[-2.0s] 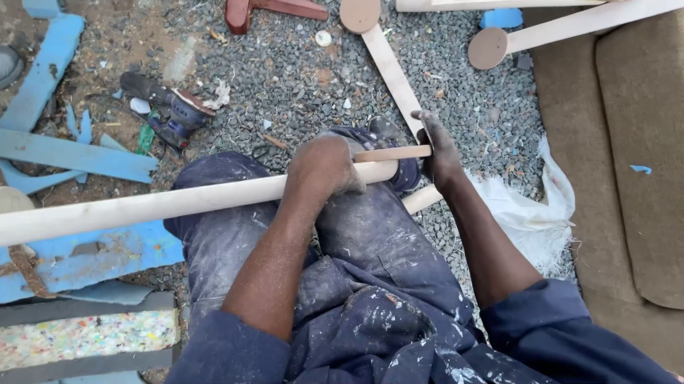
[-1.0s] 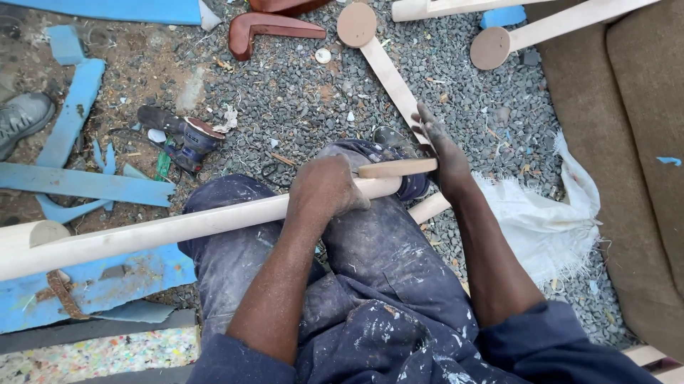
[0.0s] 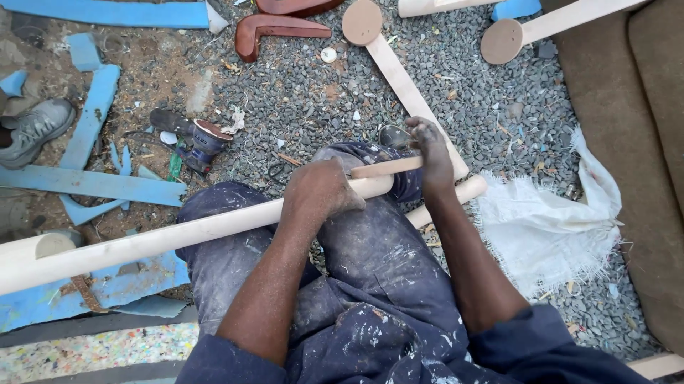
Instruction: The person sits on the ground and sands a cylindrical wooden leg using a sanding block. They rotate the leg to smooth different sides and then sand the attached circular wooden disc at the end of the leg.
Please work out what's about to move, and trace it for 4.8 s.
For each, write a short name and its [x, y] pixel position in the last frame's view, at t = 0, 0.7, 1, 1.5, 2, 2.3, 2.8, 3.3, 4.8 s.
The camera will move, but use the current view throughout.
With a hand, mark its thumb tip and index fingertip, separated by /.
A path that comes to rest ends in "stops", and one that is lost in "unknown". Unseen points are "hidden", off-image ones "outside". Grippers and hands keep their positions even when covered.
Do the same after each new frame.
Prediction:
long pale wooden leg with round disc: [198, 230] [197, 231] [199, 223] [199, 225] [198, 233] [199, 234] [195, 236] [204, 256] [236, 286]
dark sandpaper-wrapped sanding block: [419, 144] [414, 138] [374, 147] [428, 143] [419, 134] [428, 142] [414, 158] [403, 144] [393, 142]
left hand: [354, 190]/[339, 182] [349, 174]/[339, 181] [353, 169]/[342, 177] [356, 178]/[347, 181] [367, 171]/[348, 180] [359, 176]/[346, 152] [356, 205]/[330, 192] [354, 184]/[323, 172] [346, 185]/[336, 177]
right hand: [421, 128]/[408, 117] [412, 121]/[397, 117] [348, 147]/[376, 134] [436, 119]/[415, 106] [403, 115]/[395, 121] [428, 113]/[408, 119] [392, 176]/[392, 148] [388, 136]/[413, 111] [383, 140]/[391, 116]

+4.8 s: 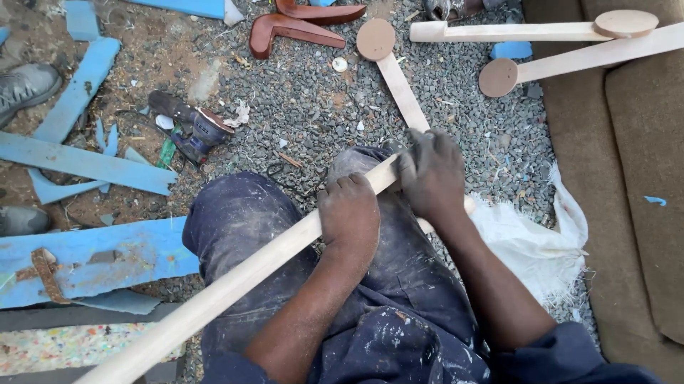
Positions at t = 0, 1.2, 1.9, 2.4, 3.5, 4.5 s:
long pale wooden leg with round disc: [235, 285] [243, 287] [248, 279] [247, 283] [251, 284] [247, 279]
dark sandpaper-wrapped sanding block: [411, 158] [443, 144] [426, 184] [470, 162] [439, 167] [427, 178]
left hand: [359, 194]/[350, 184] [374, 199]/[359, 192] stops
right hand: [403, 154]/[411, 133] [437, 131]/[450, 128] [398, 187]/[419, 165] [452, 146]/[477, 136] [416, 158]/[436, 141] [398, 178]/[430, 148]

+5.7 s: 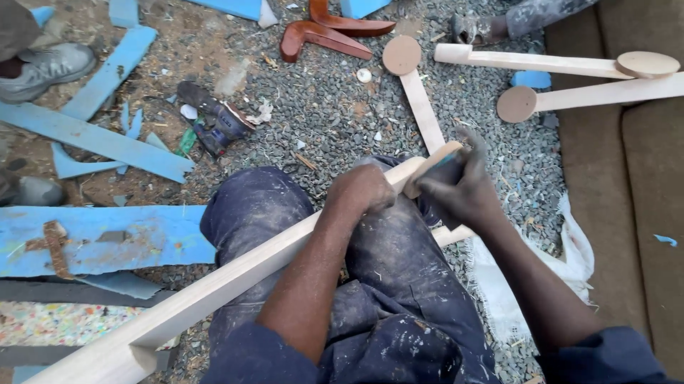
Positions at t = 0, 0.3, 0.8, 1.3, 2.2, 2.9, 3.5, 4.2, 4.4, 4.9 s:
dark sandpaper-wrapped sanding block: [445, 175] [450, 176] [444, 183] [451, 184] [450, 183] [452, 185] [452, 182] [443, 158] [457, 135] [450, 146]
right hand: [411, 186]/[458, 131] [425, 185]/[464, 138] [414, 184]/[442, 166] [426, 173]/[458, 161] [430, 171]/[457, 167] [433, 170]/[462, 169] [427, 178]/[453, 169] [432, 145]/[449, 130] [445, 133]/[441, 125] [451, 152]/[437, 139]

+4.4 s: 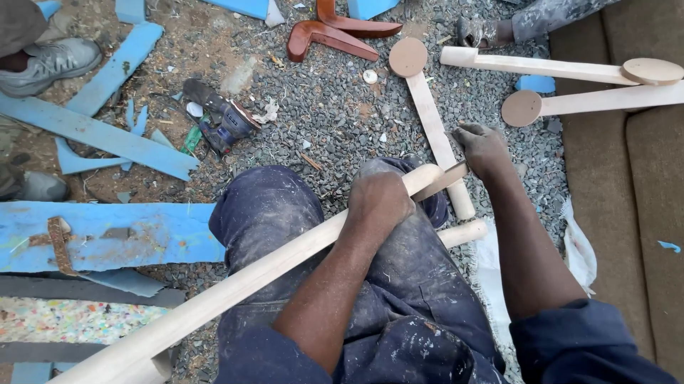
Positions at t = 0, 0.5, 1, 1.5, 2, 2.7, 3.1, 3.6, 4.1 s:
long pale wooden leg with round disc: [269, 269] [268, 271] [270, 276] [268, 272] [272, 270] [282, 272] [289, 270] [289, 273] [284, 273]
dark sandpaper-wrapped sanding block: [466, 141] [459, 152] [470, 168] [466, 163] [464, 163] [451, 163] [445, 202] [452, 203] [451, 228]
left hand: [402, 198]/[392, 197] [399, 201]/[385, 189] [405, 210]/[390, 186] [404, 205]/[386, 192] [401, 208]/[383, 194] [412, 213]/[400, 182] stops
right hand: [454, 138]/[450, 130] [459, 158]/[446, 145] [456, 155]/[457, 156] [463, 145]/[454, 143] [449, 147]/[449, 148] [450, 152]/[441, 152] [433, 198]/[444, 179] [447, 206]/[440, 187] [473, 204]/[459, 200]

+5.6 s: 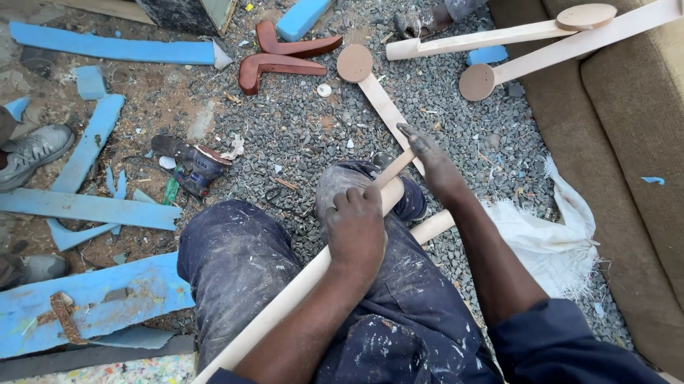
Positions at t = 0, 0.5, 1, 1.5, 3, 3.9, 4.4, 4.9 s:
long pale wooden leg with round disc: [283, 304] [285, 316] [282, 321] [277, 326] [279, 316] [282, 322] [281, 310] [275, 325]
dark sandpaper-wrapped sanding block: [416, 144] [408, 148] [401, 155] [400, 159] [401, 148] [405, 145] [456, 200] [394, 150]
left hand: [370, 214]/[363, 204] [368, 215]/[363, 210] [369, 216]/[366, 210] [373, 215]/[366, 210] [366, 213]/[359, 202] [372, 215]/[364, 206] [375, 215]/[363, 205] [376, 236]/[365, 210]
right hand: [410, 139]/[398, 125] [411, 148]/[386, 142] [388, 168]/[381, 142] [402, 166]/[387, 157] [394, 144]/[381, 146] [408, 156]/[394, 137] [446, 210]/[441, 186] [378, 175]/[372, 146]

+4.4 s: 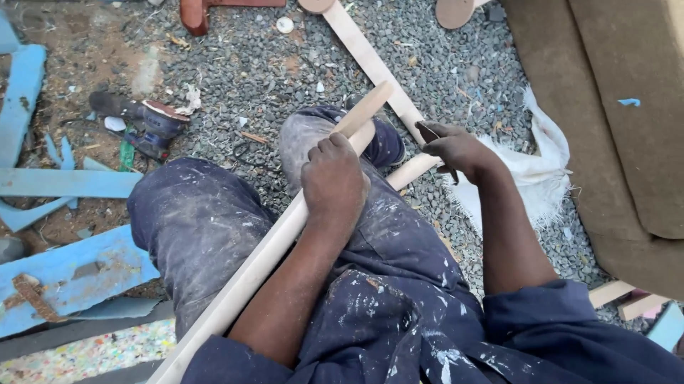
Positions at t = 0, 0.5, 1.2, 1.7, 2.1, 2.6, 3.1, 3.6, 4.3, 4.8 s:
long pale wooden leg with round disc: [256, 267] [252, 281] [256, 276] [259, 269] [258, 270] [260, 269] [259, 274] stops
dark sandpaper-wrapped sanding block: [433, 139] [363, 85] [382, 87] [365, 97] [364, 99] [384, 82] [383, 85] [380, 88] [352, 107] [358, 120]
left hand: [349, 161]/[335, 151] [350, 184]/[337, 157] [354, 175]/[332, 136] [358, 178]/[334, 139] [358, 179]/[333, 138] [356, 178]/[331, 138] [355, 176]/[334, 141] [361, 170]/[341, 135] [356, 177]/[341, 159] [355, 180]/[338, 170]
right hand: [423, 151]/[418, 126] [347, 115]/[339, 82] [367, 89]/[370, 74] [356, 108]/[356, 78] [354, 123]/[346, 81] [377, 77]/[374, 69] [365, 100]/[374, 77] [358, 97]/[376, 61] [341, 128]/[336, 97] [336, 136]/[344, 126]

